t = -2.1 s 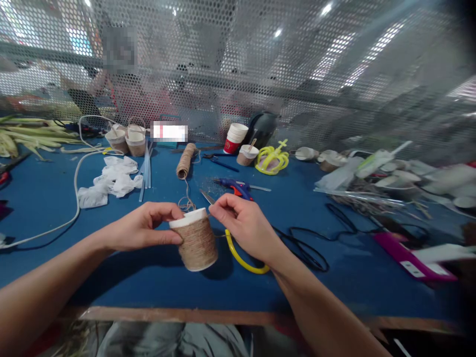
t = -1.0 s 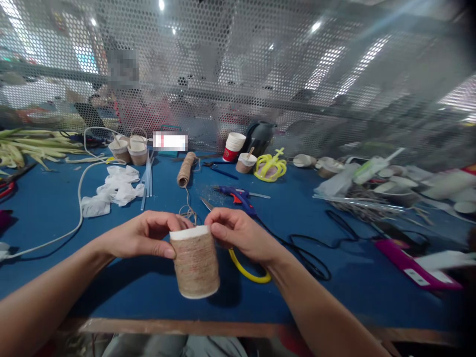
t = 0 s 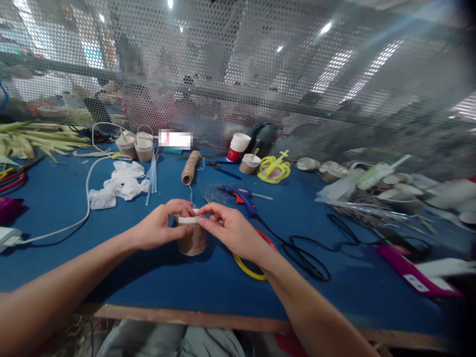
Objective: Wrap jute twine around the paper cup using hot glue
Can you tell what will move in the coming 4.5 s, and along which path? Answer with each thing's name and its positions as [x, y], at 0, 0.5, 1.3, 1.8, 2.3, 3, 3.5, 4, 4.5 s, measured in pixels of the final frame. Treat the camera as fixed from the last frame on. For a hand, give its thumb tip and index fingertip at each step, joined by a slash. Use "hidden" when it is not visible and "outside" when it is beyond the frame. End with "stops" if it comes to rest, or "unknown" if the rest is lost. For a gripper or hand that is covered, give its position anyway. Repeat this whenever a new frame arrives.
twine-wrapped paper cup: [192, 236] [192, 238] [192, 221] [192, 220] [193, 217] stops
blue hot glue gun: [242, 196] [242, 196] [243, 191] [242, 207] [240, 223] [236, 227] [237, 225] [242, 221] [241, 225]
jute twine strand: [196, 218] [195, 220] [217, 226] stops
left hand: [190, 229]/[189, 225] [192, 226]/[188, 227] [185, 220]/[182, 221] [184, 215]/[182, 218] stops
right hand: [199, 219]/[195, 217] [196, 223]/[192, 219] [242, 195]/[244, 190] [229, 220]/[227, 225] [231, 232]/[226, 232] [228, 230]/[224, 236] [229, 230]/[225, 235] [234, 226]/[229, 230] [233, 227]/[228, 234]

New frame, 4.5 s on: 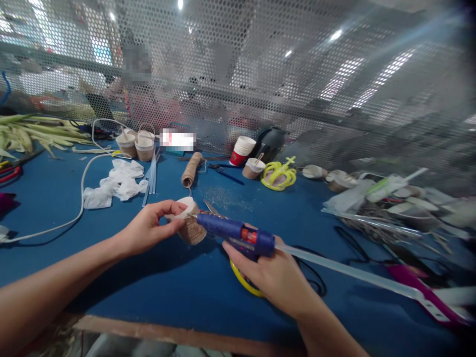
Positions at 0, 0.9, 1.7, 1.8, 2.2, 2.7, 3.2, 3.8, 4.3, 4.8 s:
blue hot glue gun: [242, 236] [244, 233] [249, 230] [249, 229] [240, 239] [252, 227] [245, 237] [254, 229] [255, 226] [261, 211]
right hand: [233, 237]/[227, 244] [236, 235]/[230, 242] [235, 237]/[229, 241] [234, 236]/[230, 242] [228, 241]/[225, 249] [236, 237]/[231, 242] [230, 241]/[226, 249] [237, 236]/[252, 259] [237, 235]/[253, 260] [248, 225]/[241, 228]

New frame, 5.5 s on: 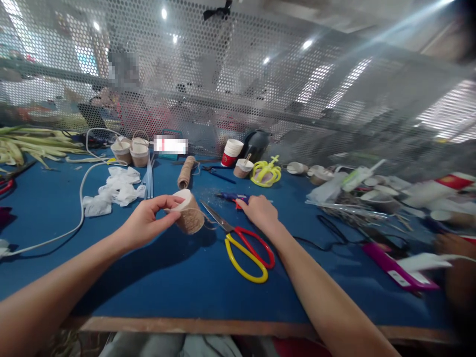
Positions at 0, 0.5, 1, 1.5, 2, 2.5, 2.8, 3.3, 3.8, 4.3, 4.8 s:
twine-wrapped paper cup: [188, 212] [190, 223] [195, 235] [196, 247] [197, 255] [196, 260] [196, 253] [194, 252] [191, 250] [189, 245] [185, 245]
jute twine strand: [210, 224] [203, 215] [207, 216] [209, 221] [211, 225] [211, 230] [212, 228] [211, 231] [198, 237] [194, 236] [204, 232]
left hand: [179, 213]/[175, 217] [181, 222]/[180, 224] [187, 232]/[182, 237] [187, 237]/[183, 241] [185, 240]/[181, 244] [184, 238]/[183, 240] [185, 241]/[185, 237] [185, 235]/[182, 237] [196, 244]/[189, 244] [193, 241]/[189, 244] [186, 237]/[180, 238]
right hand: [236, 197]/[238, 200] [206, 216]/[207, 225] [210, 217]/[210, 224] [209, 222]/[213, 224] [208, 228]/[213, 231] [210, 231]/[220, 232] [211, 229]/[221, 230] [210, 233]/[221, 234] [202, 241]/[210, 243] [198, 242]/[204, 245] [214, 230]/[207, 231]

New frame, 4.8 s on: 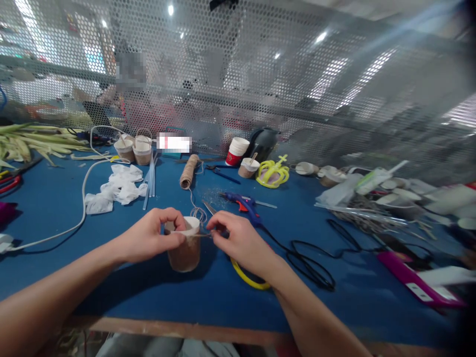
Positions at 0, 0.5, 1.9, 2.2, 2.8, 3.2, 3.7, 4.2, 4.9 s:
twine-wrapped paper cup: [184, 246] [149, 310] [199, 243] [196, 234] [193, 220] [192, 220] [190, 214] [192, 215] [191, 219]
blue hot glue gun: [244, 203] [244, 203] [244, 202] [253, 188] [241, 223] [236, 227] [252, 226] [244, 226] [237, 234]
jute twine strand: [204, 234] [208, 238] [160, 197] stops
left hand: [185, 238]/[179, 239] [137, 283]/[138, 274] [195, 236]/[185, 240] [191, 224]/[182, 228] [186, 215]/[182, 219] [187, 215]/[183, 221] [181, 215]/[180, 217] [182, 216]/[181, 219] [183, 217]/[182, 221]
right hand: [215, 231]/[208, 232] [216, 219]/[207, 222] [240, 205]/[242, 199] [245, 201]/[245, 202] [229, 234]/[229, 242] [237, 237]/[220, 237] [235, 235]/[226, 239] [238, 239]/[221, 236] [232, 235]/[225, 242]

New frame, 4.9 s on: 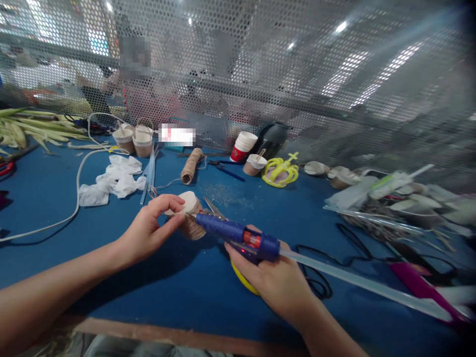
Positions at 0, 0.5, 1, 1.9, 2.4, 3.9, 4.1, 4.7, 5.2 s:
blue hot glue gun: [242, 239] [250, 234] [251, 232] [252, 230] [249, 234] [254, 232] [256, 230] [251, 237] [255, 234]
right hand: [235, 238]/[226, 245] [244, 244]/[225, 242] unknown

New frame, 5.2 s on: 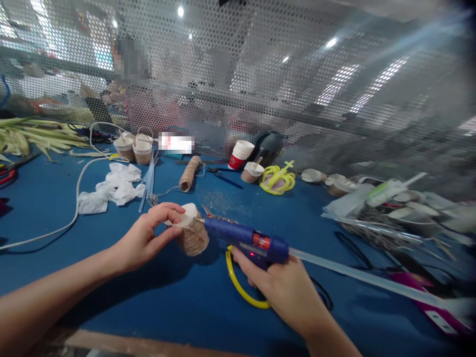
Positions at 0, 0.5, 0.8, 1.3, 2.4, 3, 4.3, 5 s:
twine-wrapped paper cup: [192, 231] [194, 234] [194, 234] [196, 233] [196, 237] [194, 230] [190, 241] [191, 262]
blue hot glue gun: [251, 242] [252, 237] [253, 234] [263, 233] [256, 239] [269, 206] [244, 209] [244, 209]
jute twine strand: [154, 198] [154, 198] [154, 198] [154, 198] [154, 198] [154, 198] [205, 230] [210, 237]
left hand: [179, 226]/[178, 231] [179, 228]/[177, 233] [180, 227]/[177, 232] [179, 225]/[176, 229] [180, 226]/[176, 231] [179, 222]/[175, 228] [180, 231]/[178, 233] [178, 240]/[177, 245]
right hand: [249, 258]/[228, 252] [250, 249]/[226, 246] [251, 253]/[228, 248] [243, 242]/[250, 264] [238, 247]/[241, 262] [251, 212]/[251, 226] [208, 229]/[212, 234] [212, 236]/[217, 238]

